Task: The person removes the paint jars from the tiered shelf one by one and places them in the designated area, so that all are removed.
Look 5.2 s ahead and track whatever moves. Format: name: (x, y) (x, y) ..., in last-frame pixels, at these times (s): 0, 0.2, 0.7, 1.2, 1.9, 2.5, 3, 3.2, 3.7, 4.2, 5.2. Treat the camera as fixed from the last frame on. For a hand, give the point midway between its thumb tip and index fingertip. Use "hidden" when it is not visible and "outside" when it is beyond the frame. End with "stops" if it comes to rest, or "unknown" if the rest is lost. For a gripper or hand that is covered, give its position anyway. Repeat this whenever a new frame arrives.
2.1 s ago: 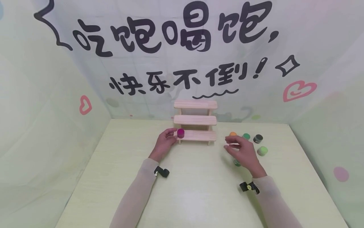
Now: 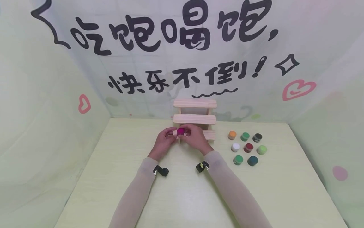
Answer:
magenta paint jar: (181, 132) (181, 132) (187, 131) (194, 133) (206, 135) (218, 138) (228, 143) (233, 145) (252, 148) (264, 153) (267, 161)
right hand: (180, 132) (180, 132) (186, 132) (193, 133) (206, 135) (219, 138) (229, 143) (234, 145) (253, 148) (266, 153) (269, 161)

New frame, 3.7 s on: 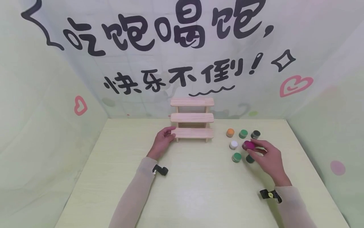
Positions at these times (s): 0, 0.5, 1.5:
magenta paint jar: (250, 146) (263, 150) (265, 158)
right hand: (251, 146) (264, 150) (267, 159)

